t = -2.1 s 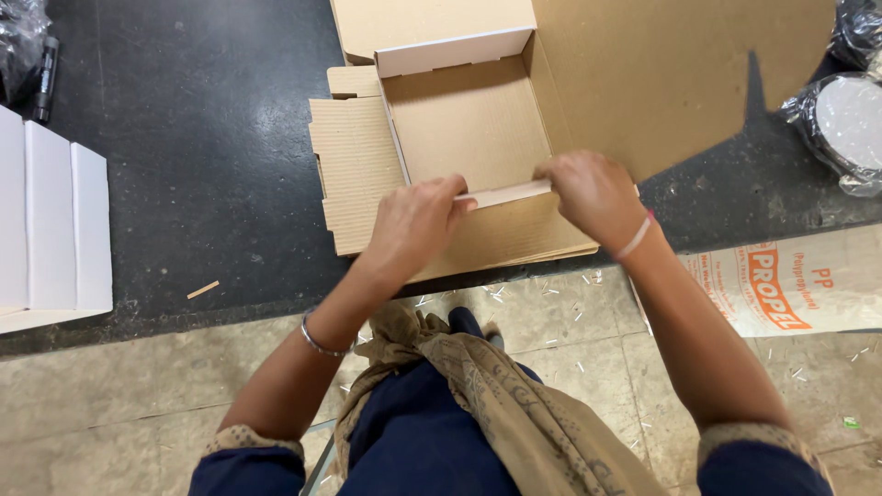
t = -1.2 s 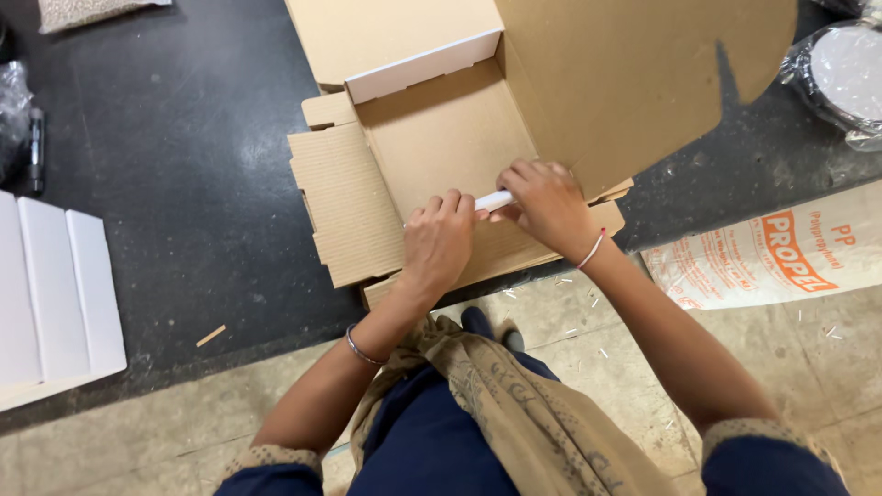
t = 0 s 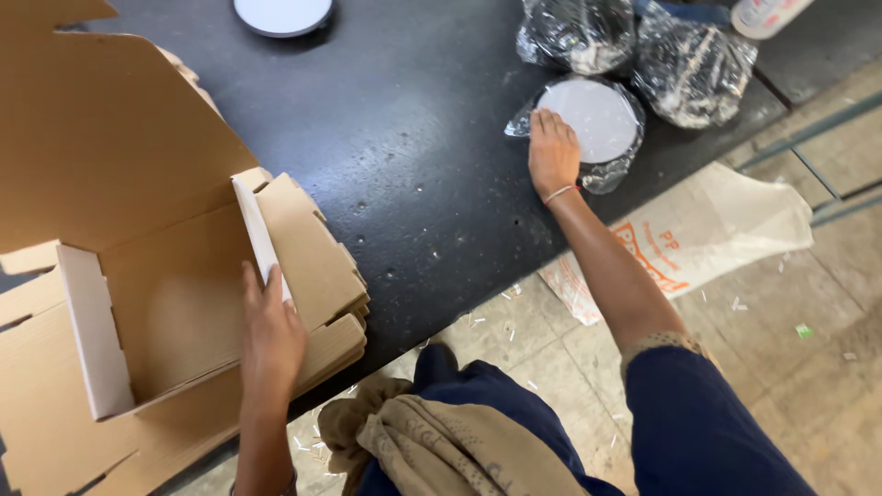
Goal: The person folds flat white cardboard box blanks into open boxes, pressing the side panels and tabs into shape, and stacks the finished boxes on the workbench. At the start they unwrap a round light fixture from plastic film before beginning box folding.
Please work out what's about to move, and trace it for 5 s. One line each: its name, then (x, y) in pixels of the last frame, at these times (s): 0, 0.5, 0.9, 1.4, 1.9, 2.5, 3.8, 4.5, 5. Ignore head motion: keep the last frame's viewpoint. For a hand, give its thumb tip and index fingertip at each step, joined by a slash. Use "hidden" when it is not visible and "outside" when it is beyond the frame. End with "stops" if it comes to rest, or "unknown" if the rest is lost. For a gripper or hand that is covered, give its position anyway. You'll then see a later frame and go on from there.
white folding cardboard box: (179, 296) (165, 316) (181, 306) (172, 298) (164, 299) (167, 302) (144, 323) outside outside
plastic-wrapped round light fixture: (586, 125) (597, 120) (475, 120) (186, 290) (184, 312) (184, 312) hidden hidden hidden
left hand: (290, 299)/(272, 261) (267, 318)/(222, 286) (178, 369)/(90, 370) (154, 394)/(60, 377) (8, 327)/outside outside (77, 409)/outside outside outside
right hand: (533, 134)/(535, 108) (573, 103)/(572, 99) (551, 28)/(548, 39) (97, 189)/(101, 193) (160, 132)/(154, 128) (171, 123)/(153, 94) (282, 251)/(243, 181) (145, 102)/(144, 99) (128, 106)/(106, 82)

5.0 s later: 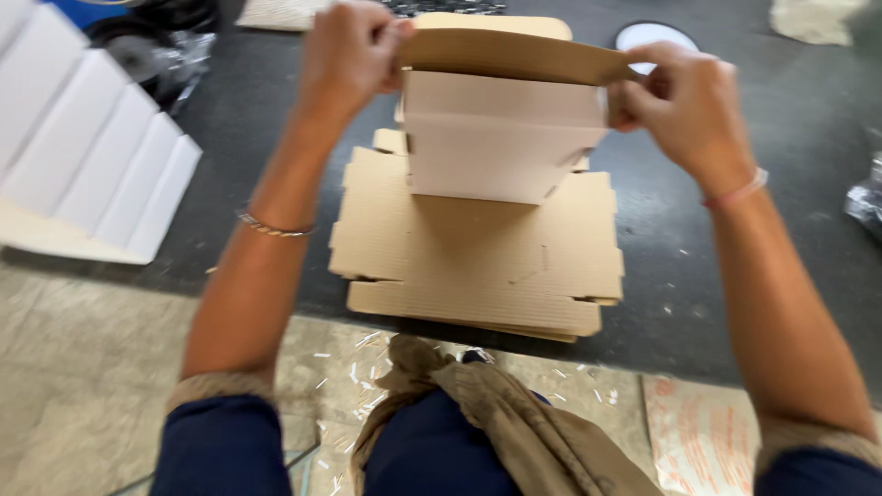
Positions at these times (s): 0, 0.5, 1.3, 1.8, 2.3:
left hand: (413, 19)/(402, 46) (415, 43)/(408, 45) (421, 87)/(413, 75) (431, 182)/(402, 178) (411, 242)/(398, 227)
right hand: (628, 81)/(623, 60) (613, 101)/(617, 77) (574, 152)/(556, 148) (627, 163)/(624, 163) (604, 137)/(622, 68)

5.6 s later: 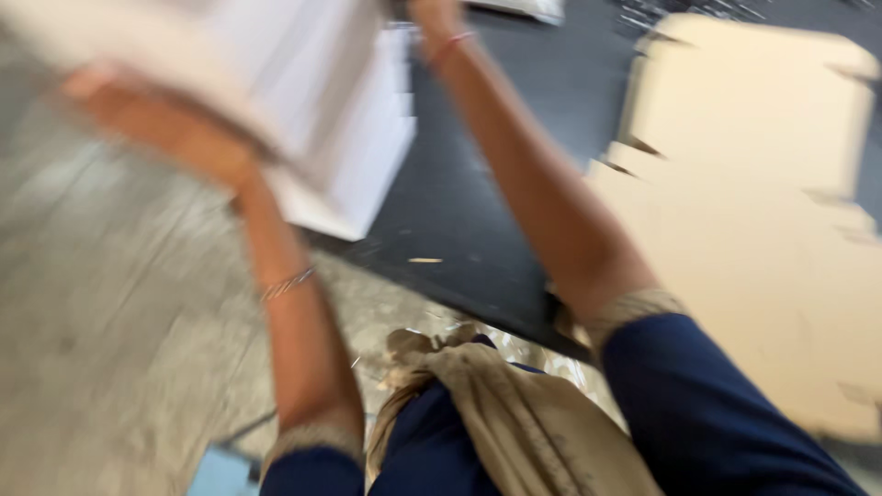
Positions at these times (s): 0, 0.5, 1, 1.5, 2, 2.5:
flat cardboard box blank: (744, 276) (716, 278) (714, 278) (712, 275) (709, 285) (704, 274)
left hand: (121, 68)/(53, 56) (584, 237)/(569, 189) (685, 464)/(686, 425) (574, 282)/(538, 249) (550, 308)/(545, 292) (597, 321)/(589, 283)

